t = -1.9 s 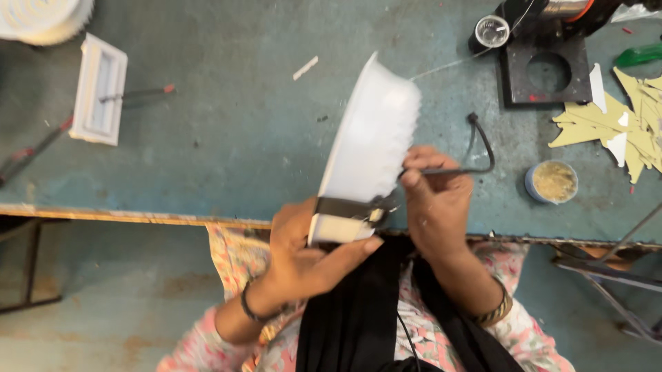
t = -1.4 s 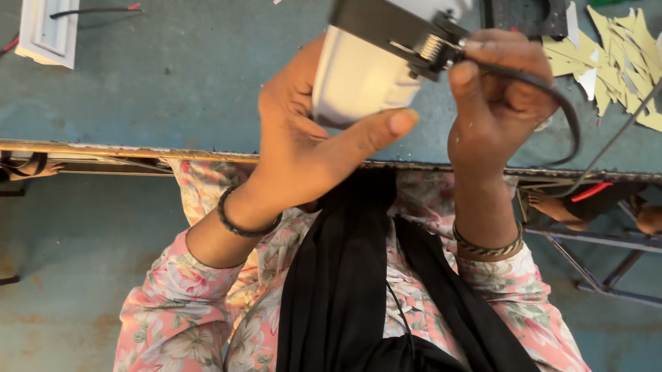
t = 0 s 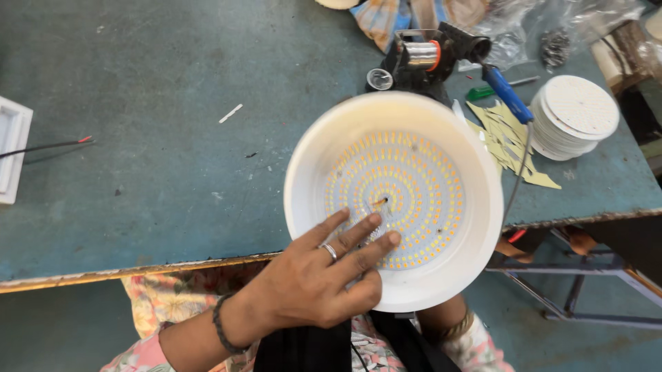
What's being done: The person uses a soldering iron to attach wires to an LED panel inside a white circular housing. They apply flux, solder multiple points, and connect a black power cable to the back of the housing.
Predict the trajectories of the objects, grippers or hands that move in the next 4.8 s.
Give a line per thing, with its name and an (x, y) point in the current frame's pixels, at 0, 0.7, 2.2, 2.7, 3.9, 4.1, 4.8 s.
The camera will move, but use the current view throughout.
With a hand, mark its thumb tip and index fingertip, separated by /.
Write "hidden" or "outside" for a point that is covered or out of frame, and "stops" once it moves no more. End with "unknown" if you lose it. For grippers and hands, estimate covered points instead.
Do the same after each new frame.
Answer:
white circular LED housing: (393, 202) (234, 224) (226, 175) (220, 173) stops
black power cable: hidden (344, 165) (316, 125) (333, 166) (310, 184) (309, 186) (310, 196)
left hand: (375, 280)/(359, 278) (254, 283)/(252, 274) (274, 225)/(255, 206) (293, 227)/(288, 210) (365, 214)/(350, 217) (364, 215)/(349, 219) (375, 209)/(377, 198)
right hand: (381, 205)/(380, 185) (274, 219)/(266, 202) (328, 91)/(332, 89) (357, 186)/(365, 180) (375, 208)/(378, 191) (373, 209)/(377, 195) (381, 206)/(391, 191)

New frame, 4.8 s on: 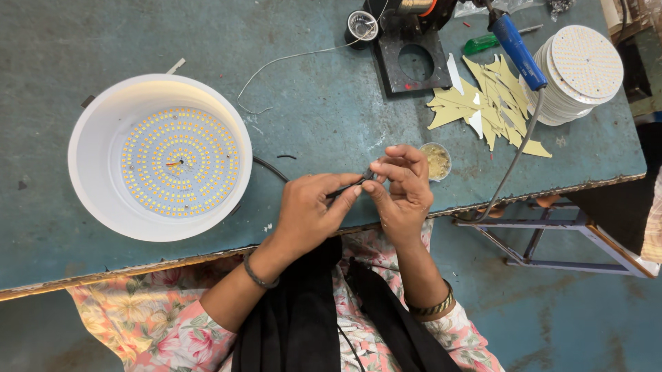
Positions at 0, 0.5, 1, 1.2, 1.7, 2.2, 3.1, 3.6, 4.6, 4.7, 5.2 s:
black power cable: (281, 176) (282, 176) (280, 176) (280, 175) (278, 174) (280, 172) (276, 166) (279, 169) (297, 139) stops
left hand: (358, 190)/(360, 177) (353, 189)/(354, 178) (346, 188)/(344, 179) (344, 186)/(343, 180) (338, 179)/(336, 179) (339, 176)/(337, 176) (331, 165)/(333, 173) (334, 168)/(335, 168) (432, 194)/(443, 112) (432, 191)/(446, 112) (433, 186)/(444, 115)
right hand: (363, 184)/(374, 166) (356, 201)/(366, 177) (379, 215)/(399, 169) (364, 220)/(391, 160) (345, 223)/(397, 162) (341, 218)/(392, 177) (356, 214)/(401, 157) (350, 202)/(393, 152) (444, 213)/(481, 172) (438, 217)/(468, 177) (436, 231)/(444, 194)

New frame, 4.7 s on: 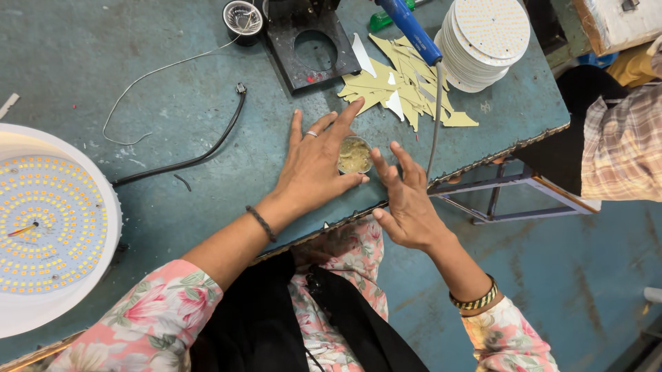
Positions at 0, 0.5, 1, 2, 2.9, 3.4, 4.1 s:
small blue tub of flux: (354, 156) (356, 156) (352, 186) (355, 197) (355, 196) (354, 198) (360, 203)
left hand: (364, 182)/(355, 98) (363, 177)/(355, 102) (347, 214)/(376, 145) (344, 220)/(381, 157) (347, 219)/(379, 157) (343, 224)/(379, 163) (342, 229)/(383, 171)
right hand: (374, 209)/(390, 164) (377, 223)/(377, 183) (463, 204)/(421, 169) (406, 242)/(416, 187) (384, 227)/(380, 199) (443, 219)/(398, 200) (416, 214)/(380, 195)

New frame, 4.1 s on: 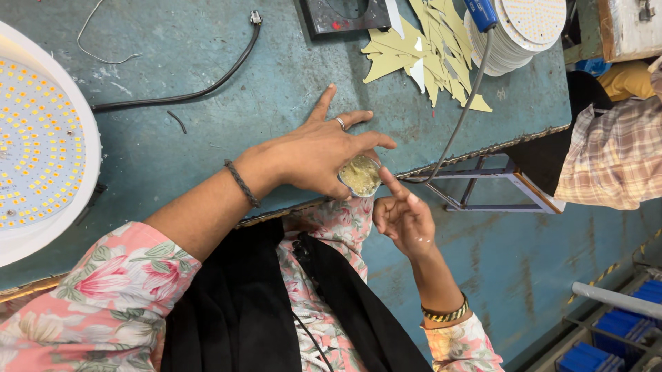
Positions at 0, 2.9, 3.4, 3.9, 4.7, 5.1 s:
small blue tub of flux: (360, 175) hidden hidden (365, 113) stops
beige and blue cloth rag: hidden hidden hidden hidden (246, 120) (10, 26)

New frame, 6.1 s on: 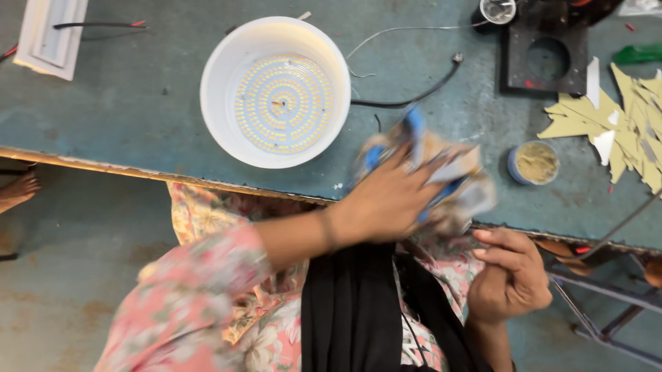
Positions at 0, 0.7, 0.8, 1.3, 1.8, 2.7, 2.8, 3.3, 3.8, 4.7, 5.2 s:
white circular LED housing: (275, 93) (275, 93) (275, 93) (275, 93) (250, 32) (325, 147) (327, 151) (339, 164) (340, 165) (347, 167) (347, 167)
beige and blue cloth rag: (426, 181) (324, 98) (326, 76) (446, 40) hidden hidden hidden hidden hidden hidden hidden
left hand: (435, 210)/(447, 171) (336, 127)/(342, 90) (338, 111)/(342, 77) (332, 126)/(321, 84) (275, 103)/(269, 91) (322, 180)/(311, 164) (326, 180)/(316, 168) (330, 181)/(325, 177) (321, 180)/(327, 175) (330, 175)/(341, 178) (335, 183)/(340, 182)
right hand: (492, 242)/(480, 248) (414, 217)/(408, 216) (415, 215)/(412, 209) (438, 106)/(425, 64) unknown

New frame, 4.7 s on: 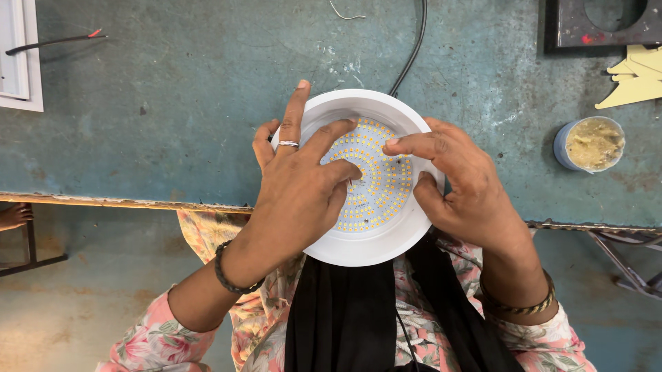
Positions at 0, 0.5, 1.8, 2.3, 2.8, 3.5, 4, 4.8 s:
white circular LED housing: (357, 178) (358, 177) (373, 204) (403, 194) (400, 192) stops
small blue tub of flux: (590, 145) (590, 145) (590, 145) (468, 201) (429, 192) (426, 199) (524, 192) (586, 188)
left hand: (340, 182)/(353, 184) (347, 190)/(352, 189) (373, 201)/(368, 198) (387, 196)/(379, 194) stops
right hand: (426, 174)/(397, 146) (429, 175)/(400, 146) (527, 175)/outside (460, 231)/(554, 170) (436, 214)/(463, 157) (431, 219)/(472, 165) (491, 224)/outside (554, 206)/outside

